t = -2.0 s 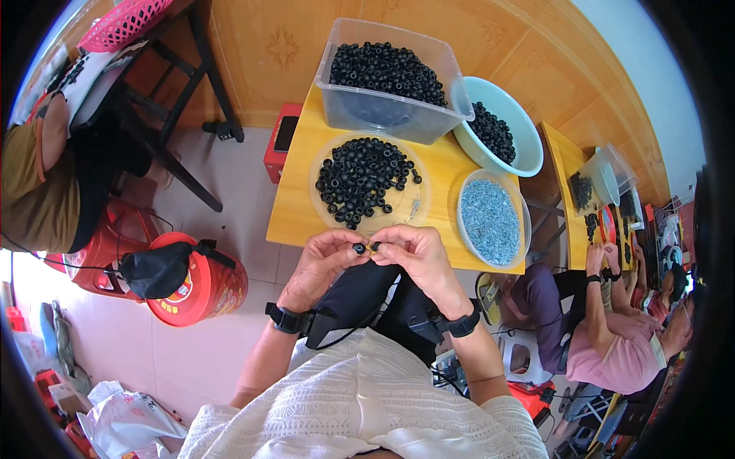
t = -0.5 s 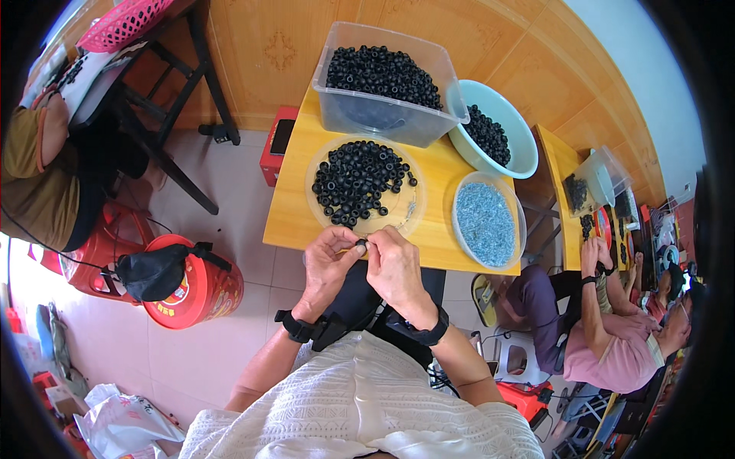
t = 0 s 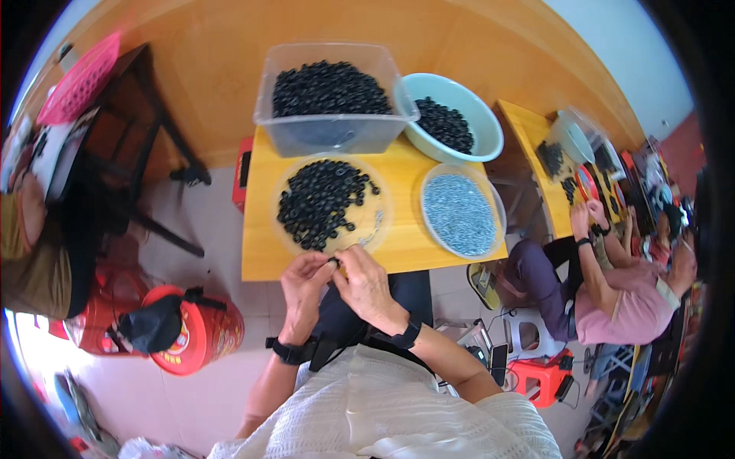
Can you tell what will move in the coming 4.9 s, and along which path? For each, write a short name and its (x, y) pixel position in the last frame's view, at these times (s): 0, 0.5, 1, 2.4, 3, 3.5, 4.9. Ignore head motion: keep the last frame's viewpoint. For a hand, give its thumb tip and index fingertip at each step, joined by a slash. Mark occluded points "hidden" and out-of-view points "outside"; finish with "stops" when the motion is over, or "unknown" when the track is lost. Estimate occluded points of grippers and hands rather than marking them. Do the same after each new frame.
left hand: (329, 264)/(326, 257) (336, 267)/(348, 274) (332, 267)/(340, 267) (313, 269)/(320, 264) (303, 264)/(312, 258) (316, 268)/(317, 262) (303, 270)/(305, 263)
right hand: (336, 270)/(339, 256) (348, 274)/(350, 268) (448, 139)/(452, 125) (343, 238)/(346, 233) (346, 237)/(345, 231) (329, 269)/(327, 267) (360, 218)/(356, 215)

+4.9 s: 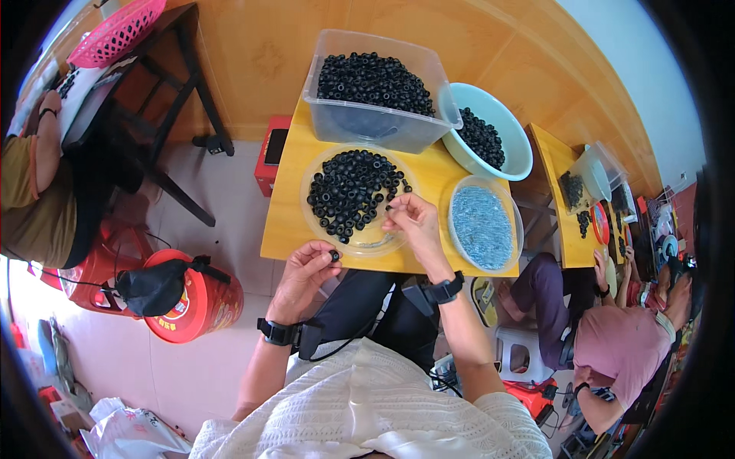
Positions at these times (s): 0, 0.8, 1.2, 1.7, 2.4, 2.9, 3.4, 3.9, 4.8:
black plastic wheel: (334, 255) (351, 255) (351, 257) (359, 251) (361, 251) (358, 251) (364, 251) (372, 262) hidden
left hand: (327, 255)/(330, 248) (345, 258)/(345, 246) (348, 262)/(349, 252) (358, 257)/(356, 248) (357, 255)/(356, 247) (356, 255)/(354, 249) (354, 254)/(356, 252) (364, 262)/(372, 266) (325, 252)/(331, 248)
right hand: (391, 213)/(388, 209) (362, 253)/(356, 247) (360, 259)/(358, 256) (371, 250)/(370, 241) (373, 249)/(372, 247) (365, 259)/(368, 254) (367, 257)/(374, 249) (377, 266)/(379, 259) (348, 240)/(343, 237)

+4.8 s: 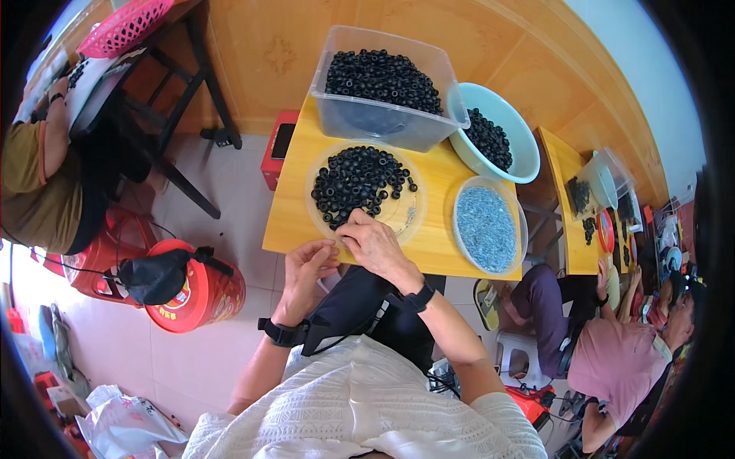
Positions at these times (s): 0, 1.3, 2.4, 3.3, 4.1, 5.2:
black plastic wheel: hidden (328, 257) hidden (349, 249) (356, 258) (350, 248)
left hand: (326, 247)/(333, 243) (321, 255)/(327, 250) (328, 247)/(320, 221) (346, 246)/(351, 240) (353, 260)/(359, 249) (345, 251)/(349, 241)
right hand: (351, 235)/(345, 232) (352, 234)/(339, 225) (355, 232)/(352, 227) (364, 244)/(363, 239) (369, 264)/(372, 260) (357, 271)/(358, 255)

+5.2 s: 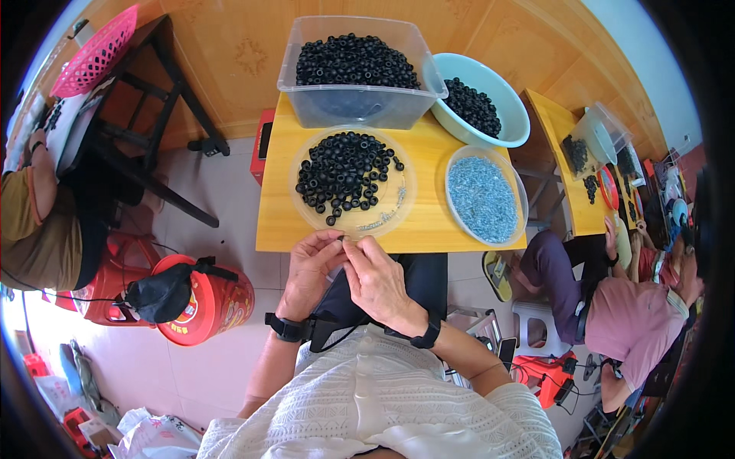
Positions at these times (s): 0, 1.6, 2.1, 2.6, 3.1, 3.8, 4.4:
black plastic wheel: (341, 239) (309, 245) (311, 244) hidden hidden (325, 240) (341, 230)
small black plastic insert: hidden hidden hidden hidden (391, 165) (382, 185) (377, 199)
left hand: (337, 243)/(340, 231) (300, 247)/(305, 236) (302, 246)/(307, 235) unknown
right hand: (351, 261)/(349, 245) (416, 158)/(411, 156) (400, 168)/(397, 159) (401, 162)/(394, 159) (394, 168)/(389, 161) (390, 191)/(386, 180) (383, 201)/(377, 193)

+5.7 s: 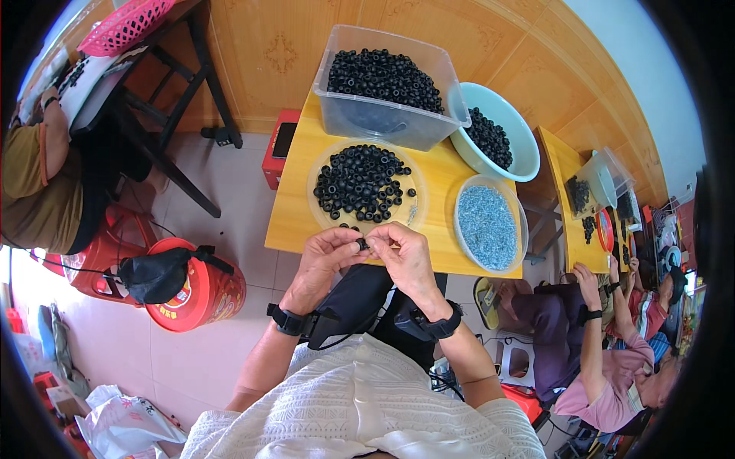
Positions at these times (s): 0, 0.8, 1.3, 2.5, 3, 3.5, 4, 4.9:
right hand: (369, 241)/(369, 238) (378, 250)/(374, 246) (381, 241)/(382, 242) (377, 245)/(377, 244) (378, 248)/(381, 248) (378, 247)/(381, 245) (366, 253)/(371, 242) (375, 243)/(378, 246)

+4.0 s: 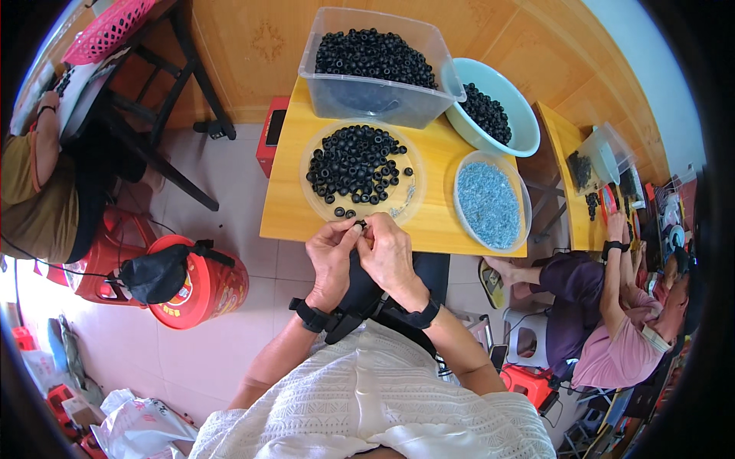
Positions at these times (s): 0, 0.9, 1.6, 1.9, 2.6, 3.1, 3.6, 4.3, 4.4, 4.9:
black plastic wheel: (408, 171) (408, 171) (408, 171) (408, 171) (408, 171) (408, 171) (408, 171) (405, 177) (394, 193) (347, 239)
left hand: (356, 229)/(355, 221) (362, 231)/(362, 224) (358, 227)/(362, 222) (361, 230)/(371, 239) (359, 231)/(368, 241) (352, 220)/(368, 222) (339, 230)/(348, 227) (339, 233)/(347, 230) (343, 233)/(350, 230) (345, 240)/(347, 232)
right hand: (364, 237)/(368, 225) (373, 225)/(376, 228) (370, 237)/(374, 217) (368, 240)/(371, 224) (365, 242)/(369, 227) (370, 230)/(376, 214) (499, 132)/(507, 112) (412, 182)/(405, 172) (400, 198)/(394, 185) (405, 208)/(401, 197)

